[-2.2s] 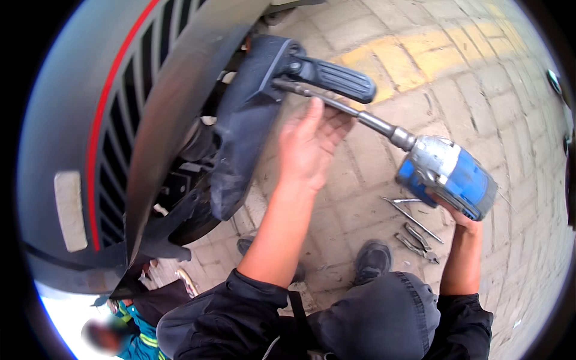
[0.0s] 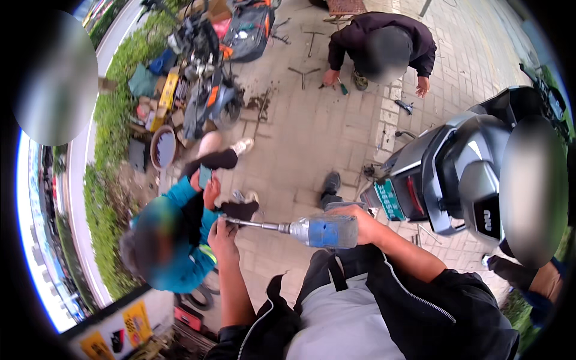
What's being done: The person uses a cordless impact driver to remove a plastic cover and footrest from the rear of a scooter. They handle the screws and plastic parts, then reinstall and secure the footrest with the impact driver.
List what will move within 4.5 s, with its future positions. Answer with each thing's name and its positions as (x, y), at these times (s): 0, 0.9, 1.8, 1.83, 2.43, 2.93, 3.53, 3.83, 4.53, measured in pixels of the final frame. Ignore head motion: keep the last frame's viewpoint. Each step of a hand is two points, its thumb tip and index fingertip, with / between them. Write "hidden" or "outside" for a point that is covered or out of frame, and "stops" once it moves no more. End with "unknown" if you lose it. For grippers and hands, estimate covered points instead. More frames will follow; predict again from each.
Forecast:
blue cordless impact driver: (326, 231) (391, 116) (400, 132) (399, 133) (352, 115) (318, 122) (335, 136) (349, 144) (348, 153)
long steel socket extension: (258, 225) (373, 90) (397, 110) (397, 111) (367, 105) (335, 123) (346, 130) (351, 127) (349, 133)
left hand: (221, 219)/(225, 215) (237, 74)/(235, 79) (284, 21)/(279, 26) (284, 20)/(280, 25) (311, 0)/(307, 3) (355, 8)/(351, 10) (410, 98)/(406, 98) (417, 139)/(409, 137) (412, 147)/(408, 148)
right hand: (334, 240)/(325, 224) (388, 117)/(393, 115) (388, 130)/(398, 132) (386, 131)/(396, 133) (338, 108)/(345, 119) (306, 113)/(304, 122) (324, 128)/(326, 136) (338, 139)/(338, 142) (352, 166)/(350, 173)

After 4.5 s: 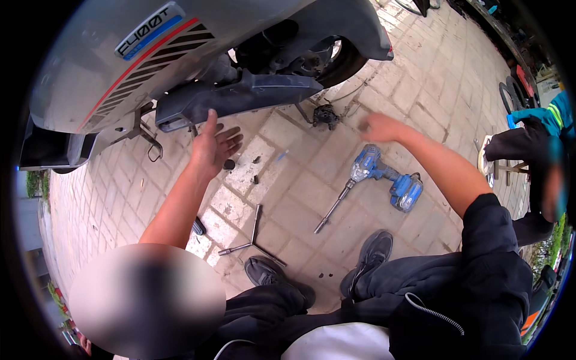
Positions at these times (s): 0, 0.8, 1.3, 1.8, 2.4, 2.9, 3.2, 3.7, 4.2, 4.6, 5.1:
long steel socket extension: (334, 207) (334, 207) (334, 207) (334, 207) (334, 207) (334, 207) (334, 207) (334, 207) (334, 207) (334, 207) (321, 209)
black brake caliper: (325, 116) (325, 116) (351, 80) (333, 52) (326, 62) (323, 62) (328, 66) (326, 62) (331, 59) (318, 63) (318, 63)
short dark bolt: (256, 160) (256, 160) (256, 160) (256, 160) (256, 160) (256, 160) (256, 160) (256, 160) (262, 155) (287, 149) (264, 155)
left hand: (215, 111)/(225, 126) (217, 145)/(231, 151) (265, 114)/(268, 114) (300, 128)/(295, 119) (289, 145)/(285, 135) (257, 158)/(255, 155) (224, 190)/(222, 190) (260, 170)/(254, 161) (264, 161)/(259, 156) (282, 144)/(284, 147) (257, 148)/(263, 154)
right hand: (363, 137)/(366, 129) (326, 128)/(335, 108) (353, 91)/(355, 70) (328, 61)/(341, 41) (323, 70)/(332, 48) (323, 64)/(334, 53) (324, 66)/(327, 60) (323, 73)/(333, 55) (333, 75)/(336, 54) (397, 174)/(394, 155) (380, 199)/(379, 184)

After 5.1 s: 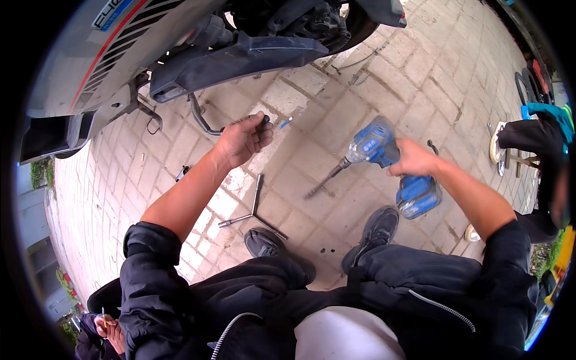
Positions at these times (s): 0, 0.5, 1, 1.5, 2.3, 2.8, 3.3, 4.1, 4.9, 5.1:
blue cordless impact driver: (373, 144) (443, 176) (421, 218) (345, 215) (335, 186) (331, 187) (326, 186) (317, 185) (332, 180) (331, 181)
long steel socket extension: (326, 180) (336, 113) (355, 116) (333, 118) (324, 106) (321, 94) (320, 98) (314, 94) (325, 94) (323, 93)
short dark bolt: (265, 120) (272, 84) (321, 62) (327, 57) hidden hidden hidden hidden hidden hidden
left hand: (258, 114)/(264, 120) (265, 77)/(283, 81) (309, 57)/(326, 65) (323, 64)/(334, 68) (321, 63)/(333, 70) (343, 172)/(337, 166) (336, 181)/(329, 166) (332, 181)/(324, 165) (343, 175)/(339, 163) (345, 175)/(341, 163)
right hand: (389, 173)/(389, 158) (420, 204)/(415, 182) (406, 219)/(408, 191) (365, 220)/(359, 194) (353, 194)/(350, 167) (346, 199)/(343, 171) (347, 28)/(350, 34) (325, 26)/(329, 25) (357, 200)/(351, 160) (346, 202)/(347, 163)

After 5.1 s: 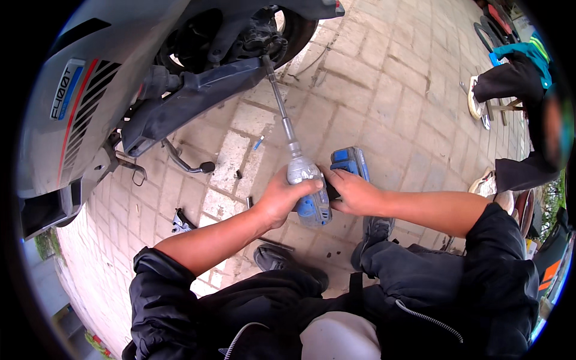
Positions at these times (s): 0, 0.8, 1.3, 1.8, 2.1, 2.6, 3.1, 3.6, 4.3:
blue cordless impact driver: (310, 191) (311, 189) (353, 203) (351, 224) (362, 222) (365, 218) (347, 210) (331, 195) (288, 207)
long steel socket extension: (281, 106) (281, 106) (297, 129) (284, 184) (279, 165) (279, 152) (280, 123) (279, 106) (255, 110)
short dark bolt: (239, 175) (239, 175) (237, 176) (237, 176) (234, 134) (228, 116) (239, 72) (246, 55) (238, 55)
left hand: (319, 182)/(314, 171) (319, 180)/(315, 170) (260, 186)/(255, 183) (240, 178)/(240, 171) (229, 130)/(238, 128) (221, 114)/(239, 111) (232, 71)/(245, 76) (244, 59)/(248, 54) (311, 234)/(293, 196)
right hand: (332, 206)/(321, 168) (336, 203)/(322, 169) (354, 216)/(348, 185) (365, 231)/(352, 205) (366, 220)/(354, 195) (367, 213)/(357, 189) (355, 204)/(346, 180) (336, 197)/(327, 173) (297, 217)/(293, 189)

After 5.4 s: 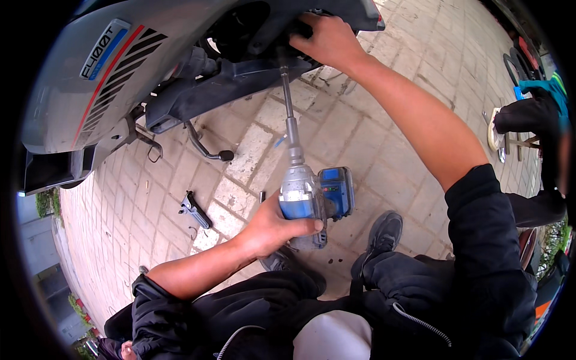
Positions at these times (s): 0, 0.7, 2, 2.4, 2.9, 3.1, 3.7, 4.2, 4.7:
blue cordless impact driver: (303, 205) (306, 203) (303, 198) (323, 206) (323, 197) (324, 197) (328, 194) (322, 192) (338, 213)
long steel socket extension: (290, 112) (293, 108) (291, 99) (315, 113) (314, 110) (314, 110) (317, 108) (311, 109) (314, 117)
left hand: (320, 225)/(314, 197) (321, 224)/(317, 196) (313, 217)/(315, 189) (333, 226)/(332, 199) (334, 215)/(333, 191) (335, 213)/(335, 191) (344, 210)/(339, 186) (333, 207)/(333, 184) (339, 240)/(339, 207)
right hand: (294, 38)/(300, 26) (332, 223)/(322, 181) (330, 219)/(320, 179) (347, 225)/(338, 187) (349, 218)/(338, 180) (351, 216)/(340, 178) (349, 214)/(339, 178) (345, 210)/(336, 181) (367, 225)/(351, 194)

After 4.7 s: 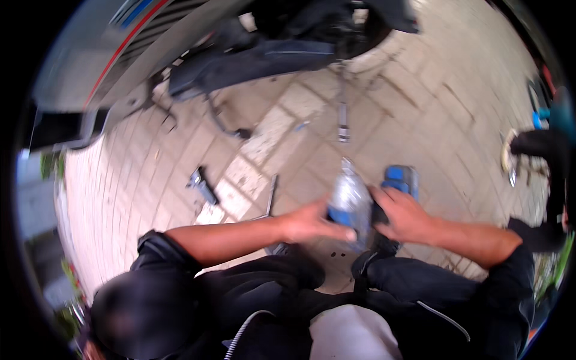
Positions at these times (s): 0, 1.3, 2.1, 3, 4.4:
blue cordless impact driver: (351, 207) (330, 204) (332, 203) (323, 208) (309, 211)
long steel socket extension: (343, 106) (311, 131) (295, 148) (252, 156) (252, 156)
left hand: (351, 235)/(353, 201) (331, 203)/(316, 198) (334, 199)/(319, 195) (199, 188)/(188, 185) (195, 185)/(195, 184)
right hand: (377, 224)/(366, 190) (314, 149)/(322, 151) (317, 175)/(326, 172) (319, 212)/(323, 204) (206, 169)/(203, 165)

